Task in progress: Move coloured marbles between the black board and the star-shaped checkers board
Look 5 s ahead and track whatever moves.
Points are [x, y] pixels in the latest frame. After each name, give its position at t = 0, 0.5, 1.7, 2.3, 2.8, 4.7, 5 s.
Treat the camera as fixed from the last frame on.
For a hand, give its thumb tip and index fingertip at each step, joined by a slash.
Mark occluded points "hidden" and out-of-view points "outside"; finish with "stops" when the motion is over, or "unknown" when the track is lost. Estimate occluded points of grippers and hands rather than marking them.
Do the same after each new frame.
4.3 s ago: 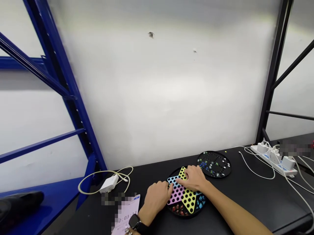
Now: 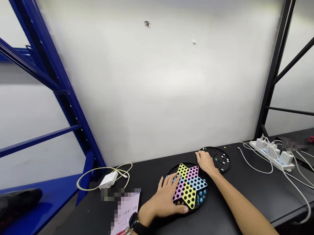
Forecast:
star-shaped checkers board: [187, 185] [183, 174] [180, 175] stops
left hand: [189, 214]/[182, 174] [172, 191]/[170, 177] [168, 177]/[164, 176] [166, 177]/[165, 176] [167, 176]/[165, 178] [163, 177]/[162, 182] [164, 172]/[161, 185]
right hand: [195, 153]/[197, 160] [202, 156]/[203, 155] [187, 169]/[191, 171] [186, 170]/[191, 172] stops

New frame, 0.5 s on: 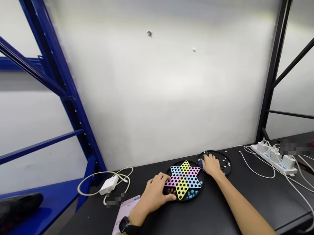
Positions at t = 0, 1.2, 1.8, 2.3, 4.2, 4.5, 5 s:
handful of red-orange marbles: [171, 191] hidden hidden hidden hidden hidden [177, 188]
left hand: [174, 196]/[171, 182] [169, 181]/[165, 181] [167, 182]/[166, 180] [168, 180]/[166, 182] [164, 181]/[163, 187] [165, 176]/[162, 190] [176, 169]/[173, 183]
right hand: [204, 160]/[205, 159] [188, 173]/[192, 175] [187, 175]/[192, 176] [188, 175]/[192, 176] [186, 174]/[191, 177] [186, 175]/[191, 177] [179, 163]/[173, 183]

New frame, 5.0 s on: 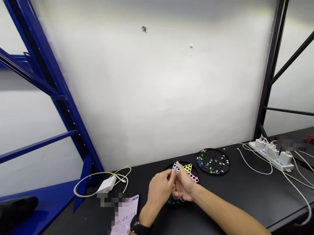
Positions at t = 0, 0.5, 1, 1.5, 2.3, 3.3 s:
star-shaped checkers board: [178, 180] [178, 180] [179, 179] [184, 183] [182, 179] [182, 179]
handful of red-orange marbles: [176, 187] hidden hidden hidden [209, 165] [209, 165]
left hand: [174, 168]/[172, 181] [182, 178]/[185, 176] [182, 184]/[176, 166] [181, 198]/[175, 173] [170, 181]/[167, 182] [169, 179]/[168, 182]
right hand: [178, 162]/[171, 182] [179, 163]/[177, 173] [194, 151]/[198, 160] [201, 156]/[204, 158] [174, 194]/[175, 173] [181, 165]/[185, 174]

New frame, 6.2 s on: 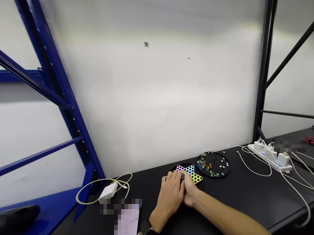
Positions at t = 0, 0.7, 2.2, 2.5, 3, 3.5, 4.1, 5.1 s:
handful of light blue marbles: [182, 178] hidden [214, 166] [214, 166] [214, 166] [214, 166] [214, 166] hidden
left hand: [181, 181]/[182, 180] [165, 185]/[167, 190] [177, 199]/[176, 200] [177, 199]/[175, 200] [176, 194]/[176, 195] [181, 206]/[181, 181] [182, 205]/[181, 182] unknown

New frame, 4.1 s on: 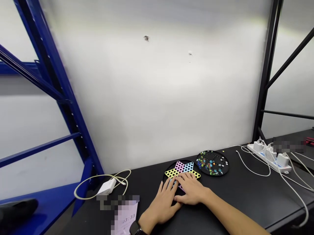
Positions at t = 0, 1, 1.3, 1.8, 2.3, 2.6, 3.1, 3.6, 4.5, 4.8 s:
handful of yellow marbles: hidden hidden hidden [214, 154] [209, 155] [207, 155] [211, 156] hidden hidden hidden
right hand: [174, 201]/[173, 181] [209, 162]/[205, 161] [209, 167]/[206, 165] [211, 151]/[213, 152] [203, 165]/[203, 164] [207, 152]/[206, 155] [209, 151]/[209, 152] [208, 154]/[206, 155] [200, 157]/[201, 160] [199, 151]/[200, 155]

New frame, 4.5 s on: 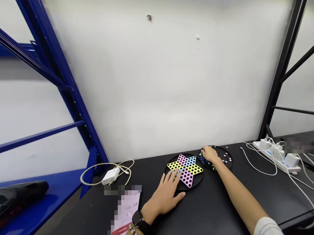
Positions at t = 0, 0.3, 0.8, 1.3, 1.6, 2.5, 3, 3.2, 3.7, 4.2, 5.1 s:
handful of yellow marbles: hidden hidden [209, 145] hidden hidden hidden hidden hidden hidden [217, 149] hidden
right hand: [202, 151]/[203, 154] [202, 146]/[202, 149] [211, 139]/[205, 140] [212, 143]/[212, 148] [210, 146]/[207, 144] [204, 151]/[202, 146] unknown

